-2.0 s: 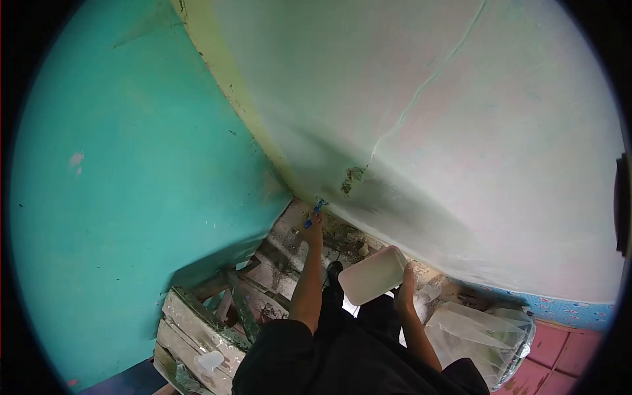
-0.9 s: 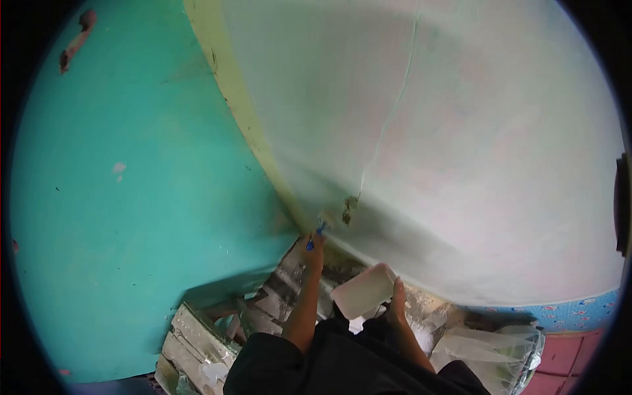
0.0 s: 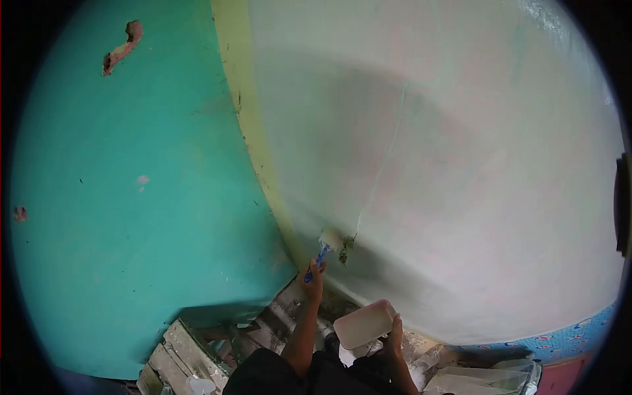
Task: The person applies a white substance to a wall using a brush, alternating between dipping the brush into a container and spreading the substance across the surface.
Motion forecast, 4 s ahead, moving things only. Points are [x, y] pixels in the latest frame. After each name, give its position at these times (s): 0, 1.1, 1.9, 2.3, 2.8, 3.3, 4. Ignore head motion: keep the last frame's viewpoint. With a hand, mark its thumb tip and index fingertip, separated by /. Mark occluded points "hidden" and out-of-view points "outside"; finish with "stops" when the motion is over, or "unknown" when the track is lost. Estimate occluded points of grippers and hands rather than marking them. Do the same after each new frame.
paintbrush with blue handle: [322, 254] [314, 260] [310, 251] [297, 229] [303, 264] [290, 218] [296, 240]
pink rectangular plastic container: [366, 324] [360, 326] [359, 323] [351, 321] [354, 323] [349, 324] [356, 324]
left hand: [312, 262]/[317, 257] [309, 265]/[311, 263] [301, 251]/[307, 252] [285, 238]/[290, 236] [296, 265]/[300, 265] [275, 228]/[282, 224] [287, 240]/[291, 240]
right hand: [399, 316]/[390, 314] [393, 316]/[382, 315] [390, 310]/[381, 311] [383, 308]/[374, 309] [383, 309]/[377, 309] [379, 311]/[373, 310] [386, 311]/[379, 311]

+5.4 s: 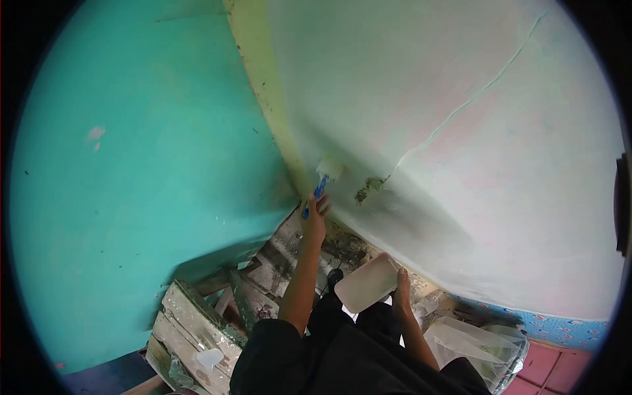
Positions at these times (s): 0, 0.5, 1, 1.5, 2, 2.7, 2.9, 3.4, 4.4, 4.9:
paintbrush with blue handle: [322, 185] [332, 203] [333, 174] [337, 223] [322, 178] [319, 213] [315, 237] [389, 281] [359, 258] [310, 255]
pink rectangular plastic container: [368, 282] [376, 284] [372, 285] [384, 287] [376, 284] [369, 271] [370, 271] [391, 271] [383, 253] [357, 237]
left hand: [311, 196]/[314, 190] [327, 206]/[331, 203] [319, 193]/[324, 185] [333, 224]/[332, 223] [305, 183]/[314, 181] [300, 208]/[308, 211] [297, 225]/[304, 231] [393, 263]/[380, 272] [348, 244]/[348, 256] [290, 262]/[297, 256]
right hand: [403, 269]/[393, 266] [410, 272]/[401, 270] [407, 271]/[398, 266] [419, 276]/[411, 271] [412, 270]/[402, 265] [411, 254]/[396, 253] [412, 254]/[396, 253] [434, 256]/[414, 253] [430, 246]/[407, 237] [402, 231]/[383, 225]

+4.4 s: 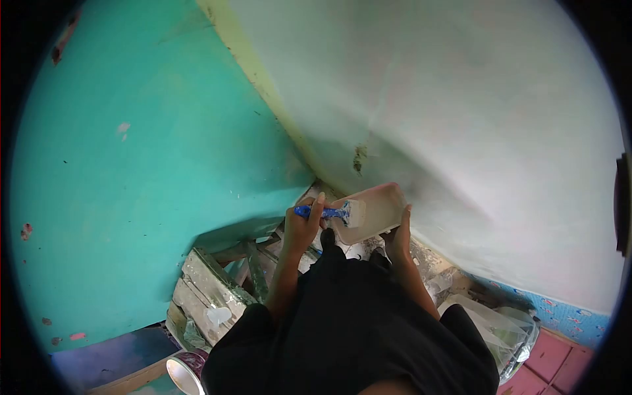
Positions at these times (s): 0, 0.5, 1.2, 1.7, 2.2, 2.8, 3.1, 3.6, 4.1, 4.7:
paintbrush with blue handle: [334, 212] [297, 212] [294, 142] [316, 174] [312, 159] [256, 80] [307, 140] [320, 169] [285, 90] [321, 172]
pink rectangular plastic container: [367, 213] [345, 200] [344, 198] [366, 212] [371, 213] [352, 208] [361, 214] [369, 217] [365, 215] [372, 217]
left hand: [321, 199]/[325, 210] [279, 218]/[287, 215] [284, 154]/[289, 160] [311, 177]/[312, 179] [308, 161]/[307, 166] [243, 98]/[253, 110] [301, 150]/[304, 156] [315, 172]/[314, 176] [267, 106]/[275, 128] [317, 177]/[317, 181]
right hand: [411, 207]/[392, 200] [384, 193]/[370, 189] [383, 196]/[374, 191] [403, 215]/[393, 208] [408, 218]/[398, 210] [390, 205]/[380, 200] [400, 214]/[390, 208] [408, 219]/[398, 214] [404, 213]/[394, 209] [411, 217]/[402, 212]

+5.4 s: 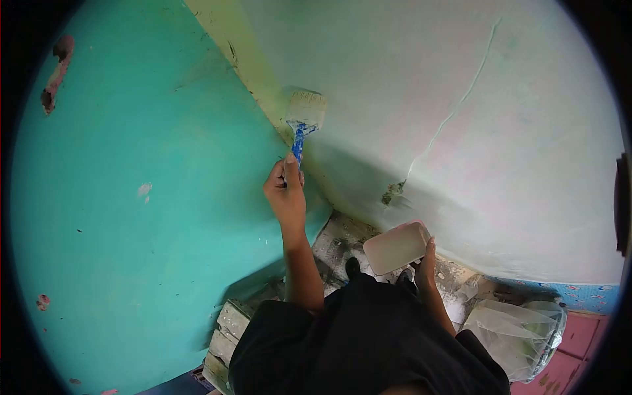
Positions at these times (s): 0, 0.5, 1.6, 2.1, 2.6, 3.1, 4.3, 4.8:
paintbrush with blue handle: [299, 135] [334, 203] [284, 130] [328, 201] [275, 119] [318, 162] [340, 205] [313, 134]
pink rectangular plastic container: [397, 248] [397, 251] [378, 246] [384, 245] [380, 247] [382, 248] [392, 251] [397, 252]
left hand: [291, 157]/[302, 170] [330, 209]/[330, 214] [271, 150]/[284, 168] [323, 205]/[323, 212] [259, 131]/[270, 146] [309, 177]/[313, 192] [334, 210]/[334, 217] [302, 152]/[310, 171]
right hand: [434, 240]/[423, 235] [434, 244]/[424, 240] [417, 233]/[407, 230] [421, 235]/[410, 231] [415, 231]/[405, 229] [418, 233]/[407, 232] [427, 240]/[417, 236] [430, 242]/[423, 238]

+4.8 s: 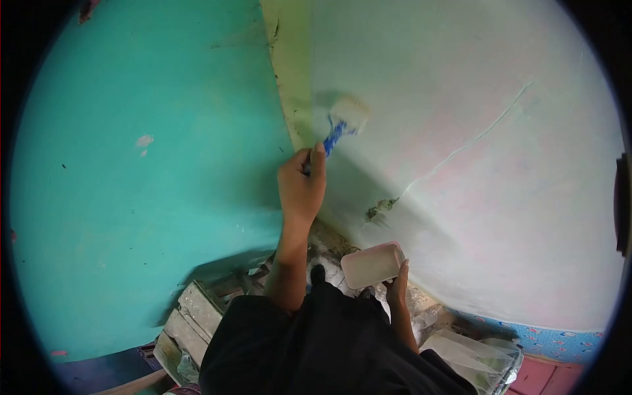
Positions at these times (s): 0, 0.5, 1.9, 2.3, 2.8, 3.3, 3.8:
paintbrush with blue handle: [337, 132] [336, 210] [331, 218] [351, 182] [360, 212] [393, 185] [360, 179]
pink rectangular plastic container: [373, 266] [381, 268] [385, 284] [378, 281] [384, 281] [394, 283] [395, 287]
left hand: [322, 145]/[322, 166] [330, 218]/[327, 223] [327, 219]/[325, 228] [340, 190]/[338, 208] [353, 221]/[349, 231] [383, 194]/[376, 212] [352, 193]/[348, 207]
right hand: [408, 262]/[400, 258] [416, 266]/[407, 262] [417, 276]/[410, 274] [411, 271]/[403, 269] [417, 271]/[407, 267] [426, 274]/[415, 270] [429, 275]/[417, 271]

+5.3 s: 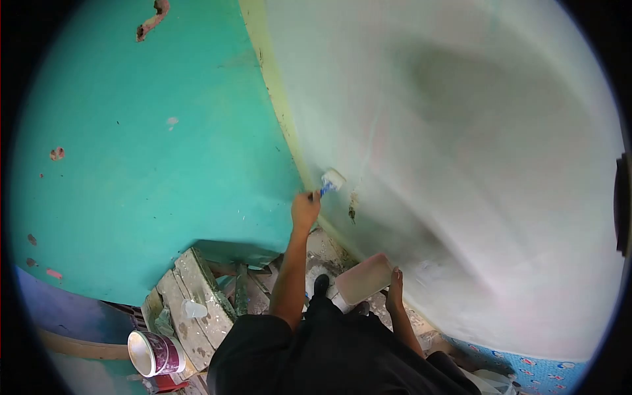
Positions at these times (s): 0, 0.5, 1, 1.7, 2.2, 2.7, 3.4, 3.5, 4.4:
paintbrush with blue handle: [326, 189] [320, 151] [316, 211] [307, 196] [321, 202] [316, 209] [296, 183] [291, 161] [288, 62]
pink rectangular plastic container: [364, 278] [358, 274] [354, 259] [332, 230] [331, 225] [329, 225] [324, 217] [320, 215] [322, 230]
left hand: [318, 191]/[313, 199] [308, 161]/[309, 178] [306, 214]/[304, 220] [308, 186]/[304, 190] [330, 196]/[321, 197] [321, 213]/[319, 206] [290, 194]/[296, 187] [286, 173]/[291, 166] [287, 86]/[284, 72]
right hand: [397, 269]/[390, 267] [391, 264]/[384, 263] [387, 251]/[381, 250] [370, 221]/[360, 222] [370, 217]/[358, 215] [366, 215]/[355, 215] [360, 207]/[349, 208] [358, 207]/[348, 207] [356, 224]/[348, 224]

